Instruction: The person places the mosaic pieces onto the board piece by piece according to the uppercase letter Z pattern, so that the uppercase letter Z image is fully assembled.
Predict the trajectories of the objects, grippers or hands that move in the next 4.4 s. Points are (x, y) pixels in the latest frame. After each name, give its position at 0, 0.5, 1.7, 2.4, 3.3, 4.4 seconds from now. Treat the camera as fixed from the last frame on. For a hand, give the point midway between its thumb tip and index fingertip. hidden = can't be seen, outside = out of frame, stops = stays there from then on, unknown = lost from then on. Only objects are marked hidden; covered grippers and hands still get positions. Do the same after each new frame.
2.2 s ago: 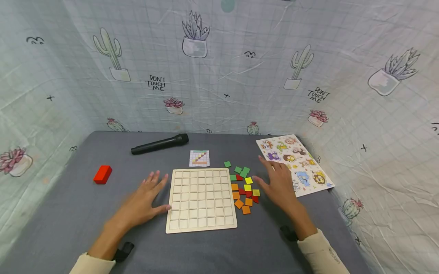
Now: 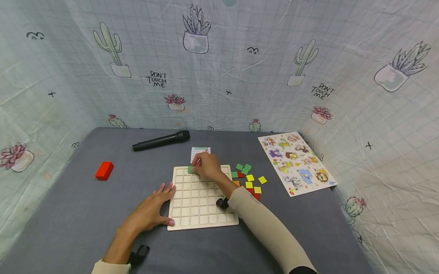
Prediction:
green square tile: (235, 174) (235, 174) (234, 175) (224, 171) (195, 171) (195, 172)
right hand: (191, 169) (187, 171) (232, 175) (223, 170) (195, 170) (233, 164)

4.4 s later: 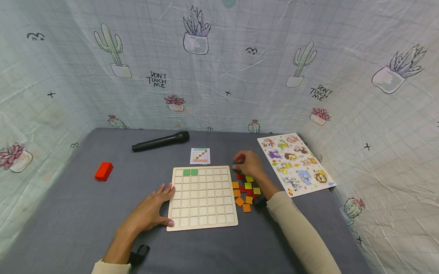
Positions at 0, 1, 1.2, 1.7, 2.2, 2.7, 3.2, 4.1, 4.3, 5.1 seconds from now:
green square tile: (237, 167) (220, 166) (209, 169) (202, 172) stops
green square tile: (247, 168) (247, 168) (247, 168) (247, 168) (247, 168) (247, 168) (247, 168) (218, 167) (212, 169) (209, 172)
right hand: (232, 164) (219, 166) (210, 168) (201, 171) (209, 168) (234, 164) (245, 168) (218, 167) (211, 168) (221, 167)

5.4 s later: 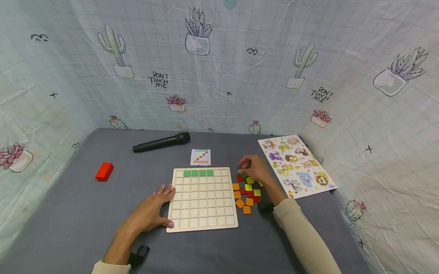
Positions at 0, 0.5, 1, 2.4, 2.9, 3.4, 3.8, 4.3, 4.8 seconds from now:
green square tile: (244, 174) (243, 175) (241, 173) (217, 173) stops
red quarter-circle tile: (240, 178) (240, 178) (240, 178) hidden hidden (236, 177) (234, 176) (225, 176) (217, 178)
right hand: (237, 170) (240, 175) (239, 173) (216, 170) (220, 171) (233, 179) (230, 176) (222, 175) (215, 178)

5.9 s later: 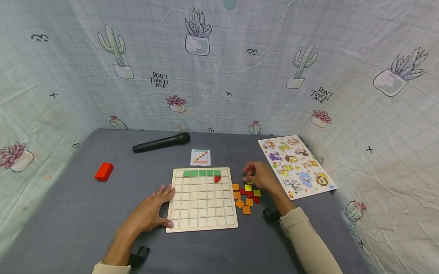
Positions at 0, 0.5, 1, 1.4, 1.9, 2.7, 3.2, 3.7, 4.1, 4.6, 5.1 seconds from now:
yellow square tile: (250, 182) (250, 182) (250, 182) (250, 181) (234, 176) (210, 179) stops
red quarter-circle tile: (242, 191) (242, 191) (242, 191) (242, 191) (242, 191) hidden hidden (242, 191) (242, 190) (227, 185) (211, 186)
right hand: (242, 177) (238, 184) (242, 180) (249, 181) (233, 175) (209, 179) (218, 179) (238, 189) (240, 192) (226, 184) (211, 186)

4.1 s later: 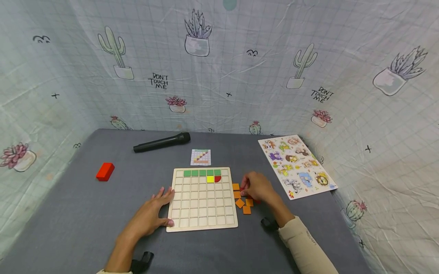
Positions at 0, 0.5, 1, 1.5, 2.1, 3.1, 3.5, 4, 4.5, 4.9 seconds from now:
red quarter-circle tile: (242, 190) (227, 185) (212, 186) stops
yellow square tile: (249, 188) (249, 188) (249, 188) (249, 188) hidden (250, 189) (239, 184) (215, 182) (203, 186) (202, 186)
right hand: (240, 192) (226, 184) (211, 186) (210, 186) (236, 183) (248, 190) (235, 185) (212, 184) (202, 185) (202, 186)

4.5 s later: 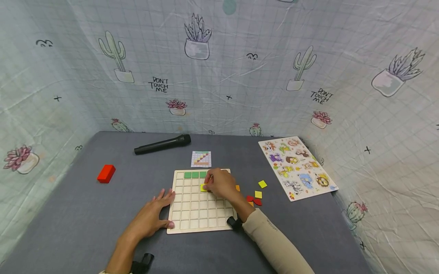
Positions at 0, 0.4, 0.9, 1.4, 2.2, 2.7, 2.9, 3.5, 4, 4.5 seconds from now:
red quarter-circle tile: (250, 199) (250, 199) (250, 199) (250, 199) (246, 198) (240, 197) (239, 197) (223, 196) (203, 197) (202, 197)
right hand: (203, 187) (202, 188) (222, 183) (241, 189) (247, 200) (241, 199) (239, 199) (222, 194) (200, 194) (199, 196)

